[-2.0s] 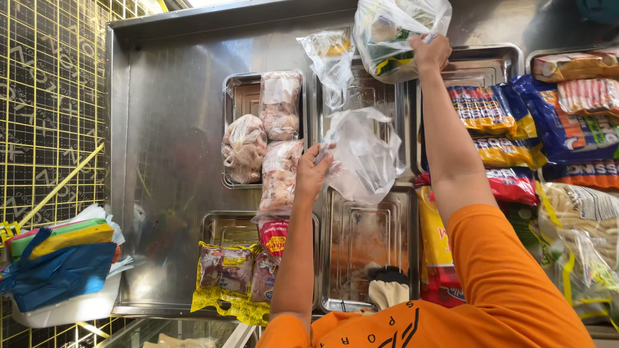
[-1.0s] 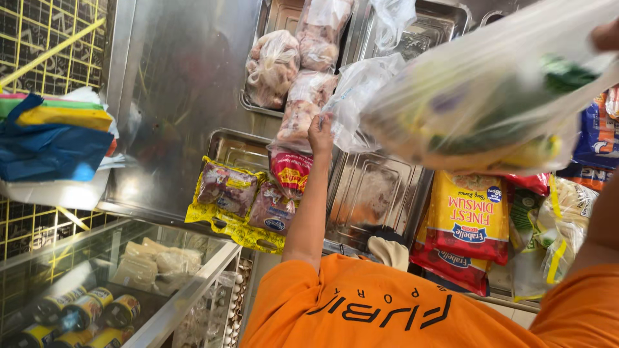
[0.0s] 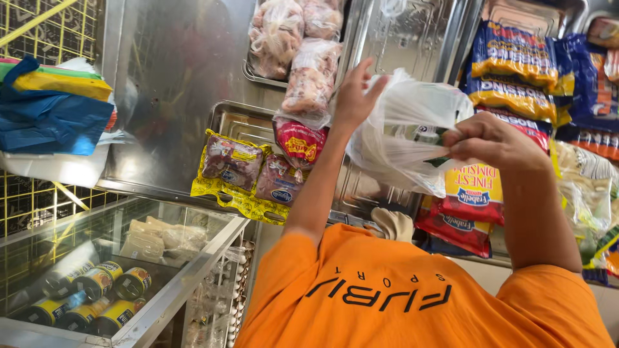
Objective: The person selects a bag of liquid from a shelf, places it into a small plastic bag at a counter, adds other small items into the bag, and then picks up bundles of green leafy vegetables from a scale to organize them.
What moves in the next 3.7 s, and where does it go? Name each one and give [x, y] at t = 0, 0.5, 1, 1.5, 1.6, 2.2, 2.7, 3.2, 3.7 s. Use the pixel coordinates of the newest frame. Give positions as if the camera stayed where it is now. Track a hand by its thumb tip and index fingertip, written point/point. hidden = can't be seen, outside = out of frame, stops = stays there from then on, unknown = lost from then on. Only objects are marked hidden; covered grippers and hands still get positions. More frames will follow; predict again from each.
filled plastic bag of groceries: [406, 135] [410, 187] [424, 135] [452, 129] [458, 126] [437, 91] [445, 94] [438, 99] [444, 87]
left hand: [376, 83]/[374, 76] [521, 157]/[517, 150] [407, 185]/[367, 143] [411, 137]/[396, 124] [398, 126]/[394, 128] [469, 129]/[458, 103] [439, 91]/[446, 62] [428, 81]/[433, 55] [438, 59]/[440, 43]
right hand: [461, 152]/[454, 149] [448, 200]/[443, 201] [481, 142]/[470, 145] [531, 100]/[521, 103] [545, 98]/[537, 99] [494, 91]/[485, 85] [462, 94]/[508, 66] [475, 147]/[479, 127] [463, 117]/[516, 96]

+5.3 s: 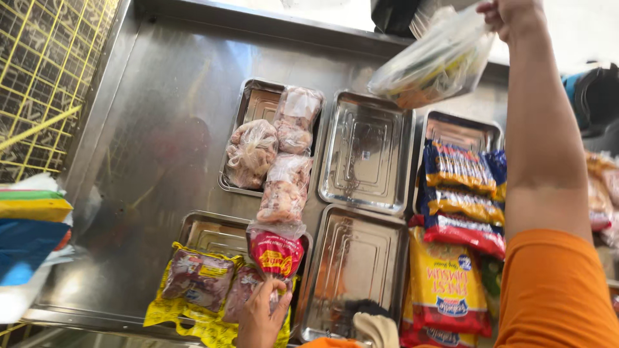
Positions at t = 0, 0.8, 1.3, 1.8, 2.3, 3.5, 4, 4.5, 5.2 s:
filled plastic bag of groceries: [430, 66] [419, 73] [415, 72] hidden hidden hidden hidden hidden hidden
left hand: [290, 292]/[282, 285] [309, 289]/[305, 279] [313, 317]/[304, 297] outside outside outside unknown
right hand: outside [465, 20]/[463, 17] [410, 73]/[419, 50] [154, 296]/[127, 285] outside outside outside unknown

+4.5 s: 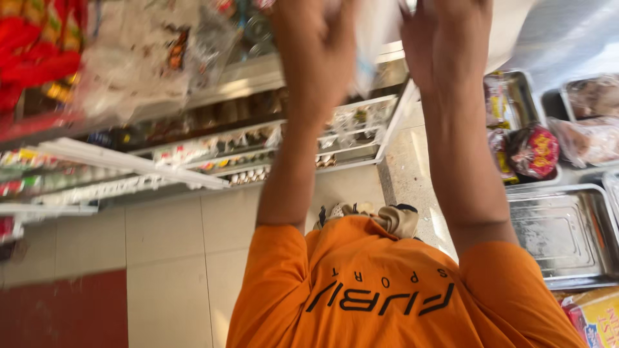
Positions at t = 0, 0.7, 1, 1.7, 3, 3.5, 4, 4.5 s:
white plastic bag with blue stripe: [304, 68] [544, 111] [525, 83] hidden hidden hidden outside outside

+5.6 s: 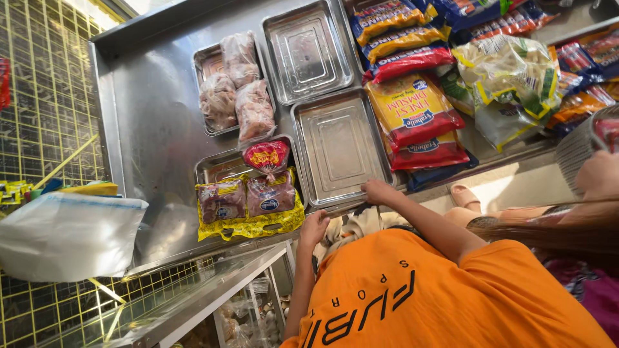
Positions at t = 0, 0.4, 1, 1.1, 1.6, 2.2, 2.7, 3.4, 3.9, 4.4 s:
yellow and red dimsum packet: [412, 108] [412, 108] [412, 108] [412, 108] [412, 108] [405, 112] [403, 107] [472, 48] [431, 111] [412, 112]
left hand: [329, 218]/[325, 211] [326, 217]/[319, 201] [326, 217]/[319, 207] [325, 219]/[318, 210] [325, 218]/[321, 208] [329, 218]/[321, 208] [329, 205]/[321, 198] [327, 203]/[321, 194] [327, 209]/[321, 201] [329, 213]/[323, 206]
right hand: [366, 194]/[363, 191] [386, 182]/[388, 178] [380, 192]/[381, 187] [376, 189]/[376, 184] [373, 158]/[376, 148] [416, 119]/[436, 117] [418, 107]/[420, 106] [515, 69]/[522, 67] [461, 120]/[466, 118] [432, 132]/[454, 126]

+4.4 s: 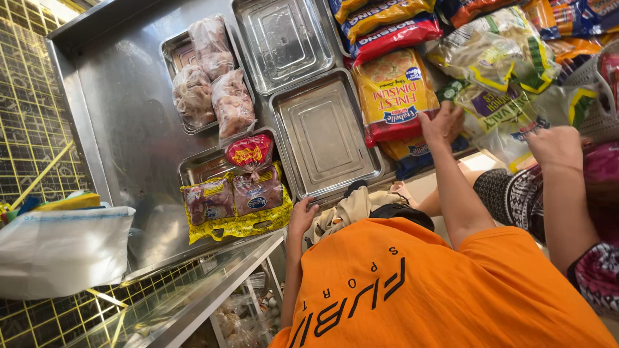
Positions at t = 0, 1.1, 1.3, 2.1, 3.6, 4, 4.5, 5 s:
yellow and red dimsum packet: [397, 97] [403, 109] [403, 109] hidden hidden hidden hidden hidden
left hand: [317, 206]/[312, 198] [384, 271]/[388, 258] outside outside outside outside outside outside
right hand: [418, 117]/[441, 110] [442, 319]/[444, 319] [467, 341]/[466, 339] outside outside outside outside outside

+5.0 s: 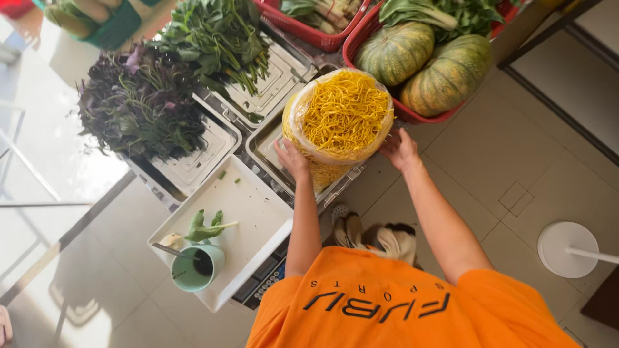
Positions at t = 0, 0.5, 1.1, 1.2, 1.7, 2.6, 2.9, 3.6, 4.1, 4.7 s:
bag of yellow noodles: [340, 121] [329, 135] [325, 121] [327, 114] [339, 100] [340, 99] stops
loose head of bok choy: [416, 12] [416, 12] [416, 12] [416, 12] [416, 12] [416, 12] [419, 9] outside outside outside
left hand: [285, 144]/[277, 143] [269, 140]/[285, 136] [287, 140]/[294, 132] [295, 138]/[301, 128] [294, 150]/[300, 141] [285, 138]/[289, 132] [295, 150]/[286, 146] [392, 101]/[378, 96] [341, 115]/[329, 113] [306, 138]/[295, 137]
right hand: [397, 128]/[388, 130] [382, 104]/[363, 107] [370, 89]/[363, 82] [371, 84]/[364, 75] [381, 60]/[372, 59] [392, 79]/[389, 67] [441, 35]/[440, 19] outside outside [329, 5]/outside

